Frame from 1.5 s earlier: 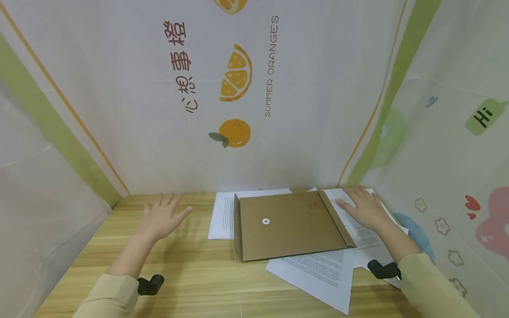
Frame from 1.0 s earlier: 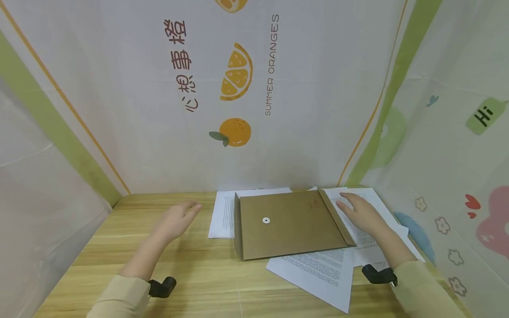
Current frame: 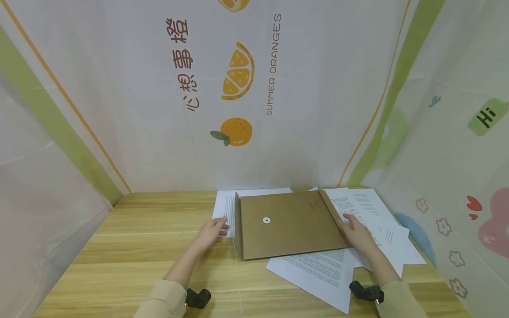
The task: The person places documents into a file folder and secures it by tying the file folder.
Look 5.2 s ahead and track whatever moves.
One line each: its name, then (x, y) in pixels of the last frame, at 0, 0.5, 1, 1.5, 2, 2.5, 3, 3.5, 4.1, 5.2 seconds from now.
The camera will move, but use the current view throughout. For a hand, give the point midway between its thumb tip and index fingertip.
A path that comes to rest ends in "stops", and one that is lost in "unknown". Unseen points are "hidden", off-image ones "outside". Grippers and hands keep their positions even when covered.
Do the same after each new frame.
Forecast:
brown string-tie file folder: (291, 223) (291, 223) (291, 224) (289, 225) (278, 223) (271, 219) (269, 214) (253, 226) (238, 245) (190, 243)
left hand: (222, 220) (229, 219) (230, 220) (228, 224) (225, 222) (215, 221) (209, 222) (190, 222) (183, 235) (147, 265)
right hand: (339, 218) (335, 221) (336, 220) (338, 220) (330, 218) (331, 211) (320, 213) (285, 230) (272, 230) (236, 249)

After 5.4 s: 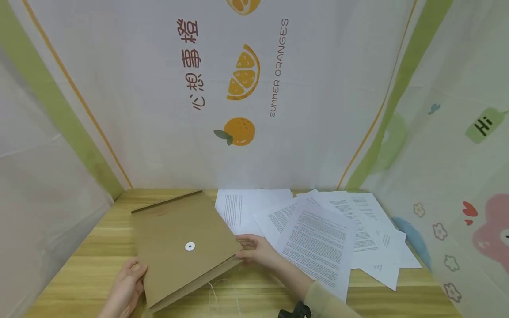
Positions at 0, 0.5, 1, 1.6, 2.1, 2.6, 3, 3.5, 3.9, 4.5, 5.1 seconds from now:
brown string-tie file folder: (182, 245) (166, 242) (159, 241) stops
left hand: (141, 262) (131, 266) (135, 271) (135, 280) (141, 273) (177, 263) (181, 268) (180, 269) (179, 270) (181, 270) (190, 274)
right hand: (231, 247) (223, 246) (215, 255) (213, 259) (211, 259) (210, 260) (211, 260) (211, 261) (211, 261) (211, 261) (220, 255)

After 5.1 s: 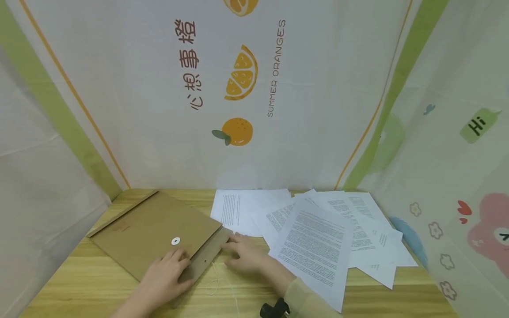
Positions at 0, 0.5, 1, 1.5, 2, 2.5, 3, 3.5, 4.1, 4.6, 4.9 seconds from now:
white printed document: (313, 246) (313, 246) (313, 246) (313, 246) (313, 246) (313, 246) (309, 247) (307, 247) (303, 241) (291, 245) (282, 240)
left hand: (188, 274) (205, 254) (227, 236) (242, 232) (262, 227) (270, 229) (270, 232) (268, 233) (265, 228) (258, 227) (247, 223)
right hand: (218, 255) (241, 241) (284, 221) (333, 217) (349, 229) (352, 231) (347, 231) (331, 232) (327, 219) (311, 220) (307, 223)

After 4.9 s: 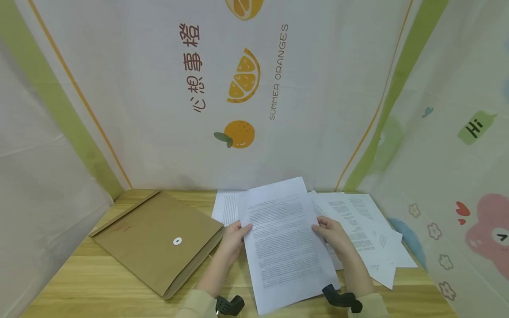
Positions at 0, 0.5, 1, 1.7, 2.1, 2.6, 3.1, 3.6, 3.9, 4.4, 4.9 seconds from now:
white printed document: (284, 240) (260, 224) (254, 217) (256, 233) (257, 249) (256, 261) (256, 266) (257, 268) (255, 270) (254, 261) (234, 257)
left hand: (249, 224) (224, 217) (218, 216) (198, 223) (193, 244) (186, 266) (177, 272) (179, 271) (180, 271) (183, 274) (190, 271)
right hand: (308, 223) (305, 230) (294, 231) (299, 243) (299, 250) (299, 258) (299, 260) (300, 263) (298, 265) (296, 253) (279, 254)

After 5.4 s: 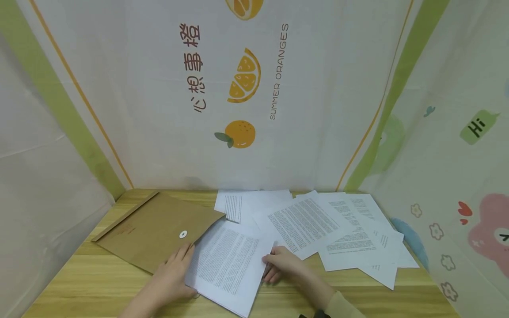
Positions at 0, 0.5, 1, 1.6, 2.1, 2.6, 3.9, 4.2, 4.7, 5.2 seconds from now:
white printed document: (219, 257) (210, 253) (209, 250) (204, 242) (203, 239) hidden hidden hidden hidden hidden
left hand: (191, 270) (193, 269) (193, 268) (194, 268) (195, 268) (199, 269) (248, 255) (253, 244) (255, 236) (257, 231)
right hand: (259, 262) (242, 254) (223, 244) (207, 246) (206, 243) (209, 242) (309, 224) (327, 220) (344, 216) (342, 217)

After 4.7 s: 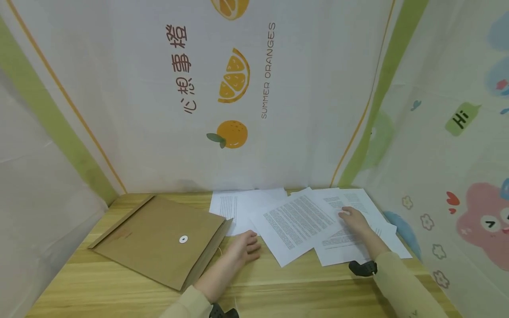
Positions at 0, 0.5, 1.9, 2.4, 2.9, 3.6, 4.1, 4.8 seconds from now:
white printed document: (297, 222) (297, 220) (290, 221) (289, 220) (289, 218) (287, 224) (277, 238) (258, 226)
left hand: (251, 235) (252, 230) (259, 238) (262, 239) (262, 239) (244, 232) (246, 237) (235, 238)
right hand: (339, 212) (337, 213) (341, 215) (321, 220) (300, 231) (306, 233) (300, 243) (296, 248)

